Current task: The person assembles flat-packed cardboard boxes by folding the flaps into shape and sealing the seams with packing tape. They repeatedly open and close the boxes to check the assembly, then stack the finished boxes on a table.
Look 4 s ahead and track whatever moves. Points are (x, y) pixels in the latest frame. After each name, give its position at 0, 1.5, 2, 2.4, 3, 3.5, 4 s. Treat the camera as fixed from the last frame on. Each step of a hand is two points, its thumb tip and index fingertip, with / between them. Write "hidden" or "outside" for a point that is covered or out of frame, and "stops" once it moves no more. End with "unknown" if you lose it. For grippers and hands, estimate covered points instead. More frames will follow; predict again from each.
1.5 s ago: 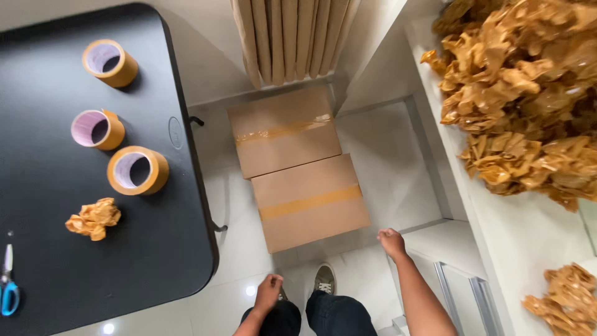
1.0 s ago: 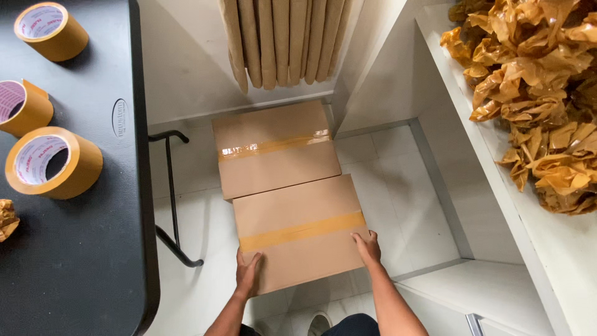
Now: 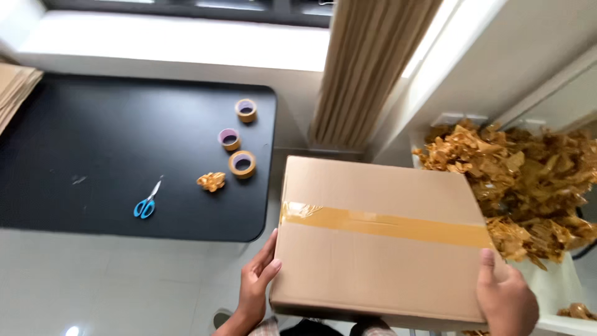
brown cardboard box: (382, 238) (29, 107) (62, 59) (80, 47) (52, 51) (11, 24) outside
left hand: (280, 261)/(276, 232) outside outside (13, 60)/(12, 47) (57, 98)/(61, 83) outside/(12, 66) outside
right hand: (487, 249)/(501, 271) (153, 97)/(184, 99) (149, 85)/(171, 80) (167, 91)/(173, 88) (147, 81)/(163, 75) (102, 38)/(129, 27) outside

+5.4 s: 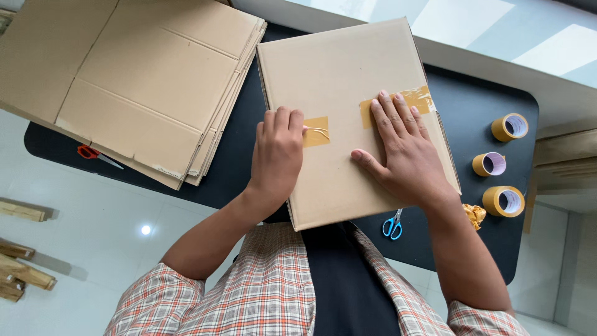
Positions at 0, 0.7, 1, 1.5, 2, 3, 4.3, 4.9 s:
strip of tan packing tape: (314, 132) (314, 132) (314, 132) (314, 132) (314, 132) (314, 132) (318, 145) (301, 126)
left hand: (304, 127)/(297, 119) (295, 128)/(296, 123) (295, 124)/(295, 124) (296, 121)/(300, 116) (296, 130)/(306, 111) (290, 124)/(292, 126) (313, 140)/(312, 138) (307, 104)/(307, 109)
right hand: (352, 154)/(373, 104) (354, 155)/(374, 103) (359, 154)/(376, 100) (358, 154)/(375, 101) (355, 155)/(373, 103) (354, 158)/(374, 104) (343, 168)/(337, 136) (367, 172)/(363, 120)

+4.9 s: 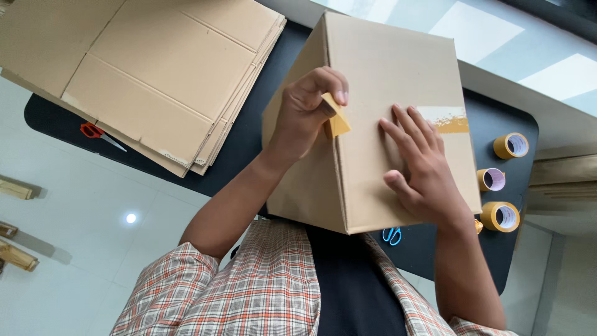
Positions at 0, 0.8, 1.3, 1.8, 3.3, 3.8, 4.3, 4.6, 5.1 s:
brown cardboard box: (373, 126) (298, 147) (294, 145) (293, 144) (298, 144) (309, 149) (310, 144) (323, 147) (335, 148)
strip of tan packing tape: (336, 119) (298, 145) (295, 146) (296, 146) (278, 143) (290, 148) (263, 130) (299, 141) (281, 135)
left hand: (342, 99)/(338, 104) (368, 163)/(369, 152) (377, 144)/(375, 145) (375, 140)/(374, 142) (339, 140)/(337, 140) (354, 165)/(348, 142) (227, 113)/(220, 111) (298, 148)/(304, 125) (324, 153)/(321, 147)
right hand: (384, 172)/(382, 121) (382, 165)/(395, 145) (391, 170)/(397, 146) (391, 171)/(403, 146) (397, 167)/(412, 149) (362, 167)/(376, 145) (363, 161)/(374, 141) (358, 166)/(370, 149) (346, 163)/(357, 144)

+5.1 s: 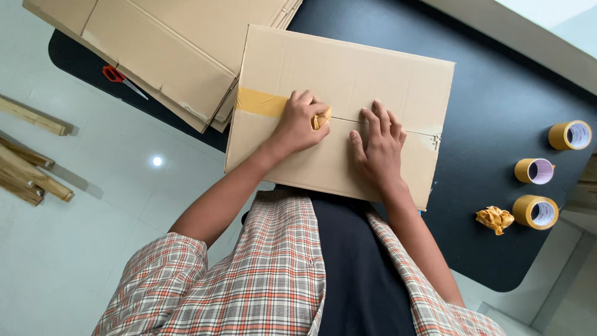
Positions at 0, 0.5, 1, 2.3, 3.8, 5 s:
brown cardboard box: (340, 118) (409, 105) (420, 107) (407, 105) (389, 85) (349, 101)
strip of tan packing tape: (280, 107) (333, 95) (349, 89) (289, 106) (413, 173) (434, 166)
left hand: (328, 124)/(324, 118) (327, 83)/(335, 88) (337, 122)/(338, 102) (277, 113)/(278, 117) (381, 169)/(392, 156) (298, 142)/(277, 100)
right hand: (352, 134)/(364, 111) (421, 116)/(457, 88) (348, 117)/(358, 99) (342, 118)/(354, 98) (446, 159)/(399, 170) (438, 164)/(439, 156)

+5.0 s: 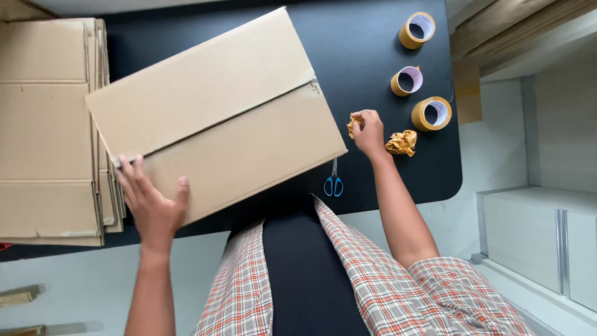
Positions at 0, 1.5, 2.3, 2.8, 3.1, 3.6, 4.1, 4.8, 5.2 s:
brown cardboard box: (216, 119) (198, 117) (223, 119) (224, 118) (222, 118) (224, 119) (220, 121) (204, 121) (222, 101)
strip of tan packing tape: (354, 126) (346, 140) stops
strip of tan packing tape: hidden (199, 151) (199, 151) (199, 151) (199, 151) (208, 151) (323, 106) (285, 158) (159, 186)
left hand: (185, 181)/(137, 157) (136, 92)/(141, 45) (177, 112)/(135, 55) (179, 109)/(133, 55) (176, 108)/(131, 55) (178, 110)/(132, 55) (173, 115)/(127, 59) (154, 97)/(104, 71) (120, 92)/(115, 84)
right hand: (356, 124)/(353, 115) (217, 144)/(193, 95) (283, 119)/(296, 56) (246, 108)/(200, 74) (235, 93)/(184, 77) (256, 104)/(233, 116) (388, 69)/(380, 75) (297, 105)/(306, 119) (195, 77)/(217, 93)

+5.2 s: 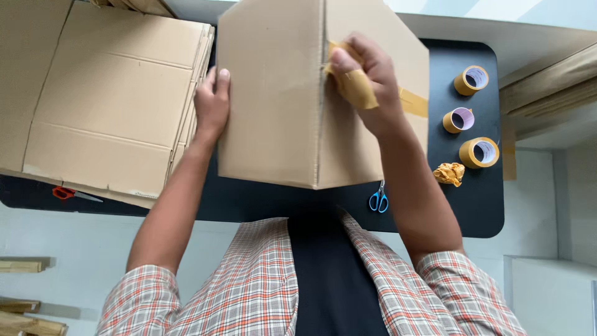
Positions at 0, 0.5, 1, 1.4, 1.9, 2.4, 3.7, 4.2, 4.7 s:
brown cardboard box: (317, 93) (335, 100) (346, 103) (349, 100) (347, 103) (346, 107) (332, 107) (328, 109) (295, 118)
strip of tan packing tape: (364, 89) (329, 91) (342, 96) (344, 93) (363, 88) (360, 99) (384, 88) (389, 93) (409, 98)
left hand: (225, 72)/(215, 67) (228, 92)/(241, 88) (277, 142)/(272, 102) (271, 130)/(274, 102) (268, 133)/(274, 104) (307, 138)/(289, 100) (299, 139)/(274, 100) (290, 136)/(269, 103) (309, 137)/(296, 99)
right hand: (335, 52)/(344, 71) (250, 115)/(257, 114) (271, 123)/(278, 127) (297, 105)/(303, 110) (318, 107)/(321, 103) (363, 95)/(370, 87) (419, 77)/(408, 68) (363, 104)/(377, 106) (439, 89)/(430, 90)

